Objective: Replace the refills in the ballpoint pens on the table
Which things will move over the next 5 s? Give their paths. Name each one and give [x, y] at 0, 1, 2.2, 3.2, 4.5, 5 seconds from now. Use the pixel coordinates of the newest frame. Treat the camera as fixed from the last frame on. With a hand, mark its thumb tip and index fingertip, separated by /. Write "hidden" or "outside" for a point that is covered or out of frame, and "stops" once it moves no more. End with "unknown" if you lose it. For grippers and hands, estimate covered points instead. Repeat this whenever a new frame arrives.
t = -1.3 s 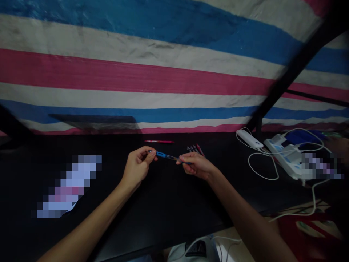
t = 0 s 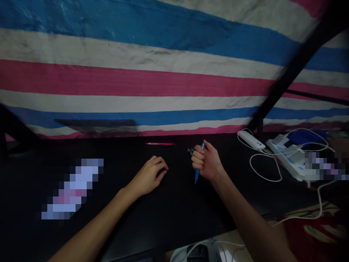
blue ballpoint pen: [200, 162] [199, 163] [206, 157] stops
pink ballpoint pen: [160, 144] [160, 144] [160, 144] [158, 144] [172, 153] [171, 163]
left hand: [166, 171]/[169, 172] [166, 171]/[170, 172] [164, 162]/[167, 155] [158, 149]/[162, 145] [161, 157]/[159, 152] [161, 163]/[158, 165]
right hand: [204, 140]/[206, 154] [203, 141]/[206, 153] [215, 138]/[211, 139] [187, 154]/[185, 155] [183, 155]/[181, 151] [178, 162]/[176, 167]

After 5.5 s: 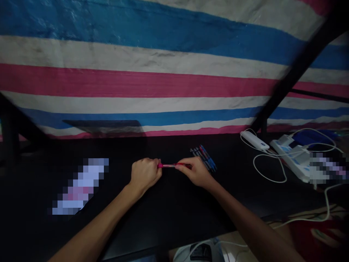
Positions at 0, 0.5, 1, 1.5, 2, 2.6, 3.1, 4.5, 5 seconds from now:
pink ballpoint pen: [172, 166] [171, 166] [171, 166] [170, 169] [171, 171] [169, 171] [174, 159] [175, 157] [174, 156]
left hand: [161, 163]/[155, 168] [161, 162]/[156, 168] [161, 163]/[158, 168] [164, 162]/[160, 167] [167, 163]/[160, 170] [164, 163]/[158, 170] [165, 161]/[164, 157] [164, 159]/[162, 155] [163, 158]/[160, 155]
right hand: [176, 167]/[177, 172] [176, 170]/[174, 170] [176, 169]/[172, 169] [174, 168]/[175, 176] [175, 167]/[175, 178] [172, 173]/[173, 179] [180, 160]/[180, 159] [186, 152]/[184, 161] [184, 158]/[184, 155]

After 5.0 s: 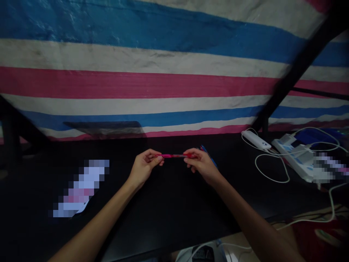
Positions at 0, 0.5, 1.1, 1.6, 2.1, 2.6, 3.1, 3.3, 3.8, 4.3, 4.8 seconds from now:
pink ballpoint pen: [174, 156] [175, 153] [164, 148] [172, 149] [174, 150] [175, 154] [174, 152] [175, 155] stops
left hand: [163, 158]/[161, 156] [162, 157]/[160, 155] [155, 151]/[153, 149] [159, 154]/[156, 152] [161, 155]/[158, 153] [165, 160]/[162, 157] [161, 157]/[159, 154] stops
right hand: [184, 158]/[184, 155] [187, 157]/[188, 154] [201, 145]/[202, 142] [199, 146]/[199, 143] [196, 147]/[197, 145] [188, 152]/[189, 156] [187, 155]/[188, 151] [190, 148]/[189, 161] [191, 148]/[190, 148] [189, 150]/[188, 152] [183, 159]/[185, 156]

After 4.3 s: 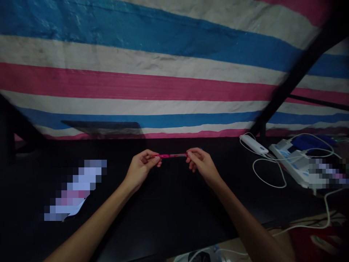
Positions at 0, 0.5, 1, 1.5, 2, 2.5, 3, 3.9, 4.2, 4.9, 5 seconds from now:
pink ballpoint pen: [173, 156] [173, 158] [173, 159] [176, 163] [175, 164] [179, 165] [201, 153] [193, 154] [193, 156] [207, 142] [208, 141]
left hand: [160, 158]/[158, 156] [160, 158]/[158, 157] [161, 158]/[158, 157] [165, 168]/[165, 175] [161, 165]/[165, 166] [163, 167]/[168, 166] [171, 174]/[173, 172] [167, 170]/[167, 175] stops
right hand: [188, 153]/[187, 155] [182, 162]/[183, 158] [182, 163]/[182, 160] [184, 163]/[180, 158] [186, 160]/[186, 170] [187, 160]/[187, 168] [216, 136]/[207, 144] [200, 133]/[199, 147] [200, 134]/[200, 148] unknown

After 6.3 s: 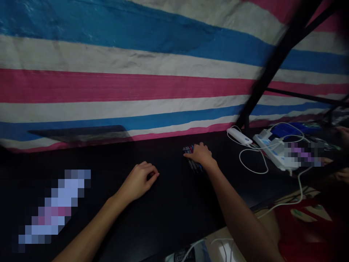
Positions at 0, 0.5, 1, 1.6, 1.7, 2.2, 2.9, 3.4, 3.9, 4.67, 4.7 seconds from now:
blue ballpoint pen: [199, 159] [199, 159] [199, 159] hidden hidden hidden [156, 151] [159, 151] stops
pink ballpoint pen: [200, 155] [202, 159] [202, 159] [185, 154] [174, 152] [146, 151] [155, 147] [159, 147] stops
grey ballpoint pen: [191, 163] [191, 163] [191, 163] [175, 156] [171, 157] [146, 162] [153, 163] [160, 163] [161, 169] [149, 156] [148, 157]
bunch of dark and red ballpoint pens: [195, 163] [195, 163] [195, 163] [177, 152] [166, 152] [140, 157] [150, 156] [159, 156] stops
left hand: [159, 173]/[158, 177] [157, 172]/[156, 176] [132, 160]/[121, 165] [147, 169]/[141, 174] [149, 171]/[144, 176] [142, 163]/[143, 162] [144, 167]/[149, 159] [152, 169]/[155, 164] [159, 172]/[161, 170] [153, 160]/[152, 156] [153, 160]/[152, 156]
right hand: [185, 154]/[194, 149] [192, 139]/[194, 141] [204, 136]/[201, 143] [178, 156]/[184, 147] [170, 157]/[174, 147] [149, 168]/[145, 149] [158, 158]/[156, 148] [184, 147]/[182, 150] [171, 159]/[170, 162] [165, 160]/[163, 162] [165, 160]/[164, 162]

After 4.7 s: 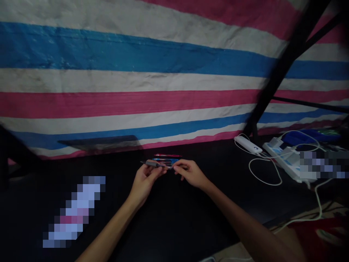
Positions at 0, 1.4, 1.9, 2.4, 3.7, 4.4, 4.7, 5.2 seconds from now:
grey ballpoint pen: [158, 165] [167, 174] [165, 181] [164, 181] [166, 184] [167, 173] [167, 168] [167, 164]
left hand: [163, 168]/[161, 165] [162, 178]/[165, 175] [161, 173]/[156, 180] [158, 174]/[154, 181] [162, 184]/[161, 189] [163, 174]/[163, 179] [160, 169]/[161, 168] [158, 168]/[157, 165]
right hand: [174, 169]/[172, 170] [174, 175]/[173, 184] [171, 180]/[177, 191] [169, 184]/[174, 190] [172, 185]/[171, 186] [174, 176]/[172, 173] [177, 167]/[177, 171] [181, 160]/[181, 168]

